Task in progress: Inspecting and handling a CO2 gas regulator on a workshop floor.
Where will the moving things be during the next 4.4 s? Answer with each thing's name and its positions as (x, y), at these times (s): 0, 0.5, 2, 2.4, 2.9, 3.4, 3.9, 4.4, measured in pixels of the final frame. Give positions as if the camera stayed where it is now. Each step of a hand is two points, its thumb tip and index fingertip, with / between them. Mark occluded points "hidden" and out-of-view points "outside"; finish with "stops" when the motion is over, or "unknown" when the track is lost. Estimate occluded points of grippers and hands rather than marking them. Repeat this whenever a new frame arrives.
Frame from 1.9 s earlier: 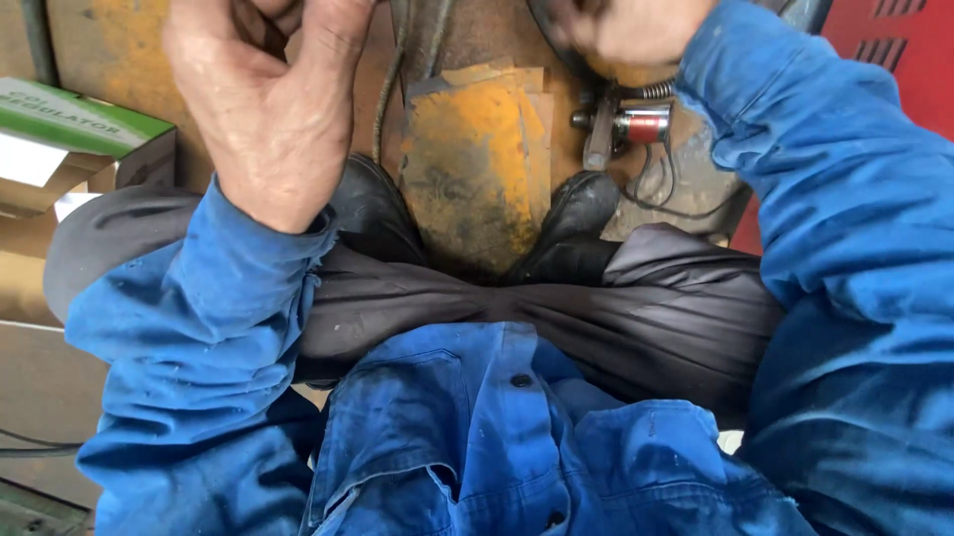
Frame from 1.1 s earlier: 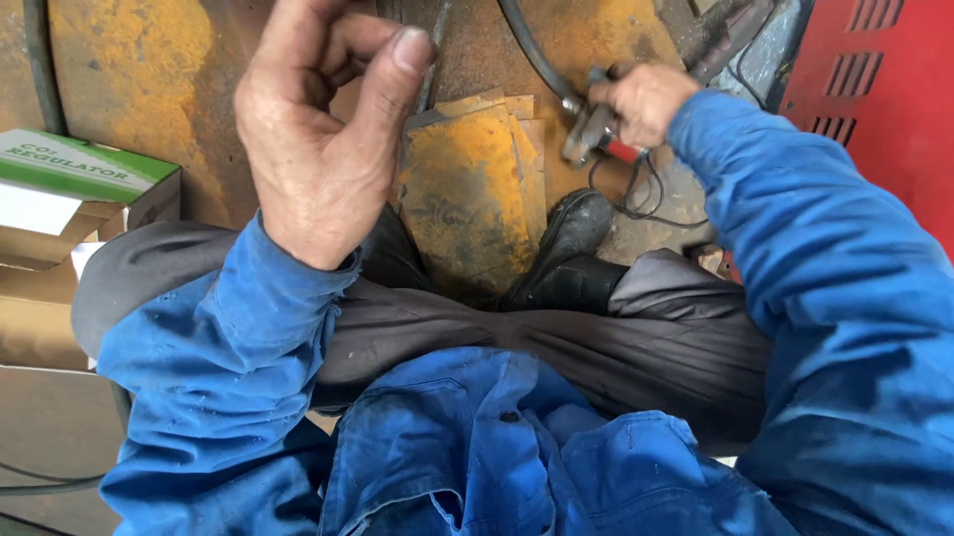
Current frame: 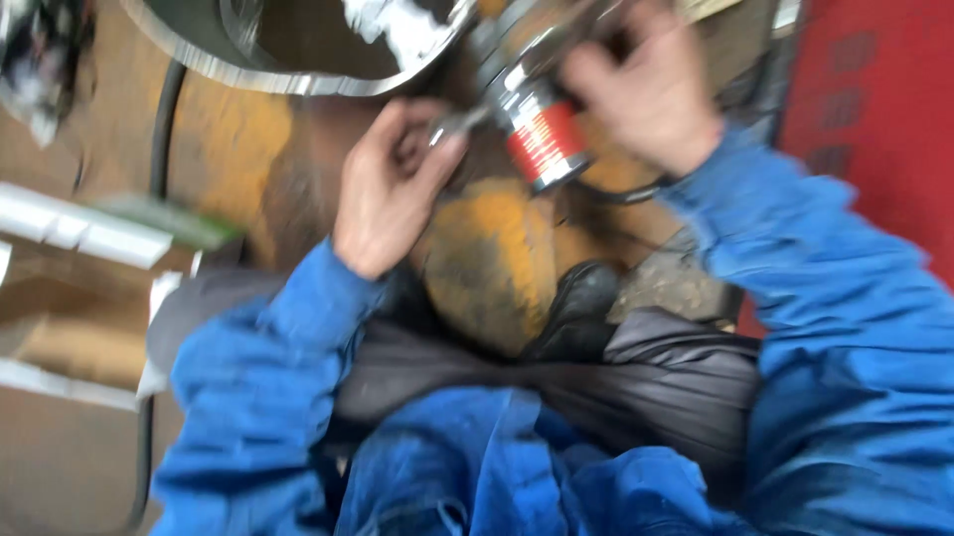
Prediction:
CO2 gas regulator with gauge, red label and cord: (525, 82) (639, 78) (813, 108) (713, 126) (554, 151) hidden (376, 123) (438, 123)
left hand: (455, 143)/(448, 122) (479, 154)/(472, 148) (551, 169)/(548, 122) (566, 187)/(539, 112) (560, 185)/(522, 123) (546, 172)/(498, 111) (533, 158)/(484, 103) (526, 147)/(482, 91)
right hand: (587, 50)/(580, 31) (554, 85)/(548, 58) (627, 189)/(617, 108) (624, 185)/(612, 181) (603, 166)/(602, 184) (594, 179)/(588, 176) (582, 187)/(584, 194) (568, 192)/(581, 193)

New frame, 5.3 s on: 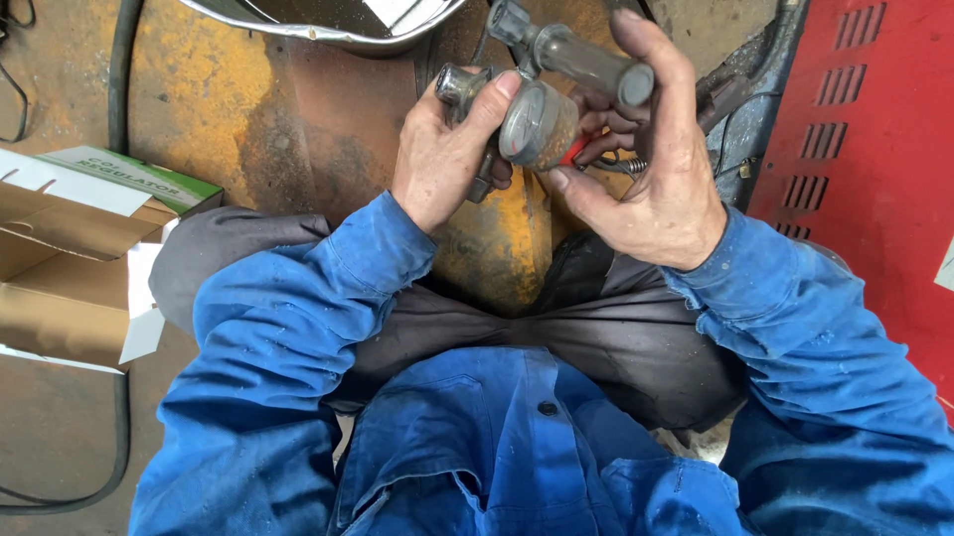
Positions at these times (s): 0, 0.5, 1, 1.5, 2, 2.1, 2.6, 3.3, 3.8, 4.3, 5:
CO2 gas regulator with gauge, red label and cord: (529, 104) (539, 96) (546, 90) (565, 113) (549, 89) (548, 88) (554, 86) (560, 92) (574, 101) (633, 115) (577, 110)
left hand: (506, 84)/(502, 86) (514, 91)/(514, 94) (519, 76)/(528, 101) (533, 99)/(534, 98) (520, 87)/(507, 78) (520, 88)/(506, 79) (524, 88)/(510, 87) (521, 90)/(516, 91) (543, 110)/(518, 83) (553, 111)/(506, 47) (553, 103)/(547, 89)
right hand: (558, 177)/(630, 40) (566, 139)/(645, 24) (575, 151)/(655, 17) (618, 141)/(619, 31) (626, 109)/(605, 40) (625, 109)/(603, 44) (625, 109)/(608, 53) (627, 114)/(613, 57) (640, 106)/(617, 62) (726, 40)/(666, 75) (616, 110)/(616, 34)

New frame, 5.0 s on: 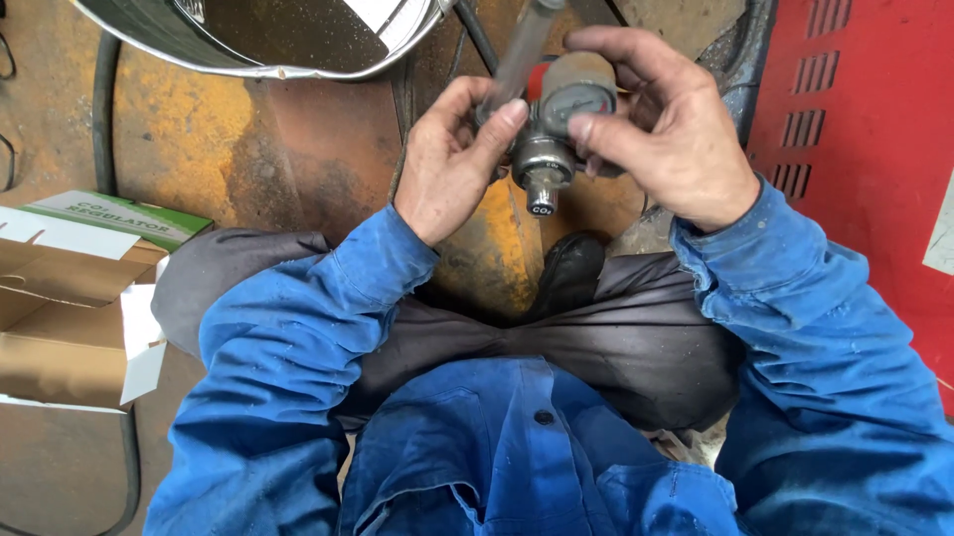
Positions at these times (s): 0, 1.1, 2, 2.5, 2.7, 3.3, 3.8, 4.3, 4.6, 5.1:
left hand: (522, 113)/(517, 99) (522, 105)/(519, 120) (511, 120)/(512, 90) (493, 108)/(495, 81) (500, 111)/(498, 82) (511, 123)/(499, 83) (510, 127)/(498, 85) (512, 128)/(500, 89) (509, 128)/(497, 86) (515, 133)/(503, 88)
right hand: (582, 118)/(576, 44) (559, 111)/(570, 58) (562, 97)/(571, 43) (570, 99)/(576, 32) (577, 94)/(582, 29) (587, 83)/(581, 35) (588, 86)/(582, 45) (588, 86)/(582, 48) (587, 86)/(582, 48) (560, 95)/(579, 50)

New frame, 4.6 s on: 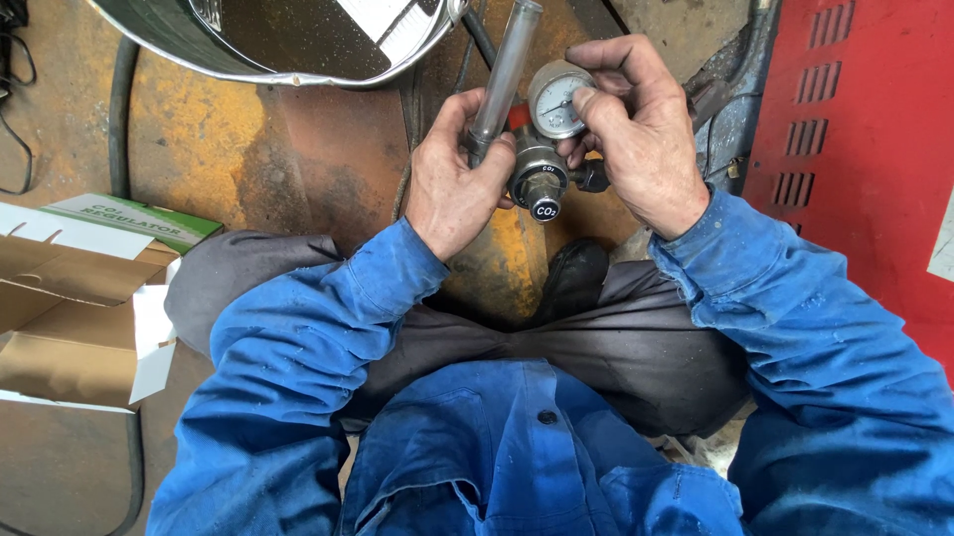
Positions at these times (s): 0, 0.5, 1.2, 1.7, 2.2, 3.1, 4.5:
CO2 gas regulator with gauge, red label and cord: (538, 134) (540, 136) (543, 141) (546, 133) (550, 126) (537, 126) (561, 106)
left hand: (508, 137)/(496, 97) (513, 142)/(502, 99) (517, 152)/(506, 99) (521, 149)/(505, 101) (542, 152)/(512, 127) (519, 133)/(492, 107) (546, 163)/(516, 77)
right hand: (583, 95)/(577, 59) (557, 104)/(574, 60) (563, 106)/(570, 61) (561, 105)/(572, 55) (586, 83)/(571, 54) (564, 120)/(565, 40) (604, 81)/(613, 28)

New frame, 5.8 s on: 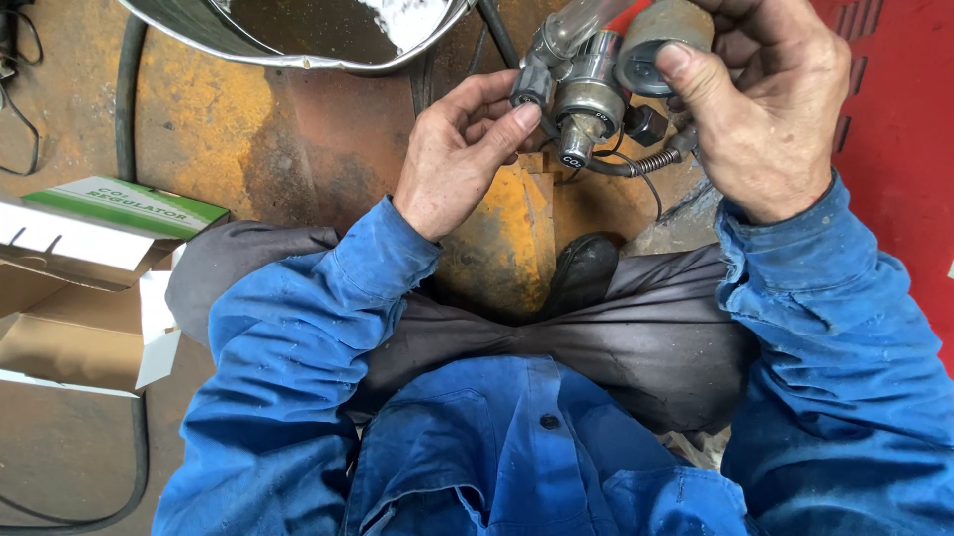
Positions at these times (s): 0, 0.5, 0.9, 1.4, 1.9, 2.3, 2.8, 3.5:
CO2 gas regulator with gauge, red label and cord: (599, 74) (600, 74) (601, 72) (616, 67) (584, 79) (582, 72) (567, 107) (544, 90)
left hand: (530, 117)/(526, 82) (535, 112)/(519, 107) (525, 98)/(524, 122) (560, 140)/(562, 131) (552, 136)/(550, 152) (552, 131)/(544, 146) (550, 142)/(561, 125) (506, 131)/(514, 82)
right hand: (679, 62)/(686, 13) (646, 81)/(677, 40) (646, 78)/(678, 40) (669, 69)/(699, 30) (616, 90)/(655, 50) (613, 91)/(653, 44) (604, 122)/(634, 56) (583, 170)/(638, 45)

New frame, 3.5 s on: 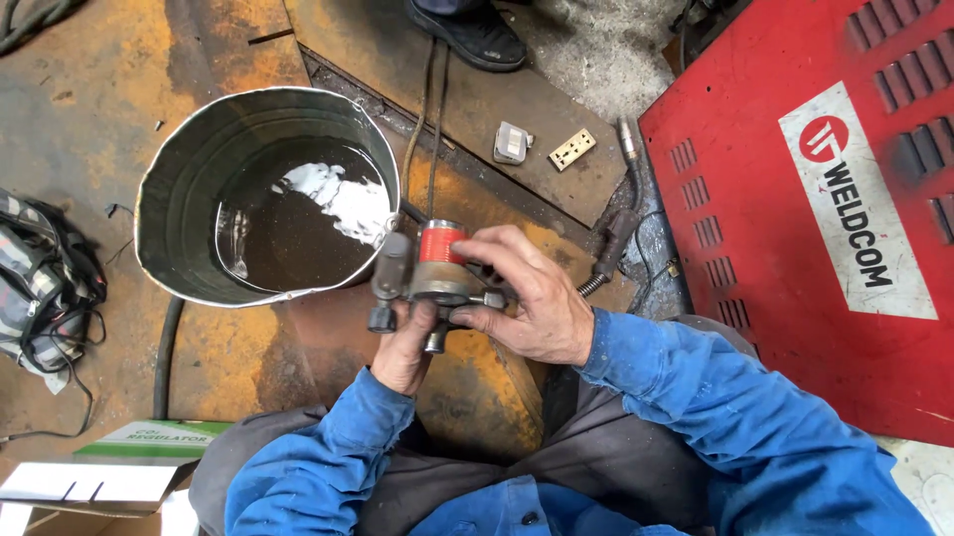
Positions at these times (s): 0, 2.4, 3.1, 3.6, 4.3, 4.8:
CO2 gas regulator with gauge, red label and cord: (435, 277) (508, 285) (115, 387) (91, 346) (350, 354) (185, 343)
left hand: (425, 306)/(434, 271) (512, 315)/(510, 275) (74, 460)/(100, 365) (18, 509)/outside (344, 387)/(379, 328) (141, 438)/(213, 312)

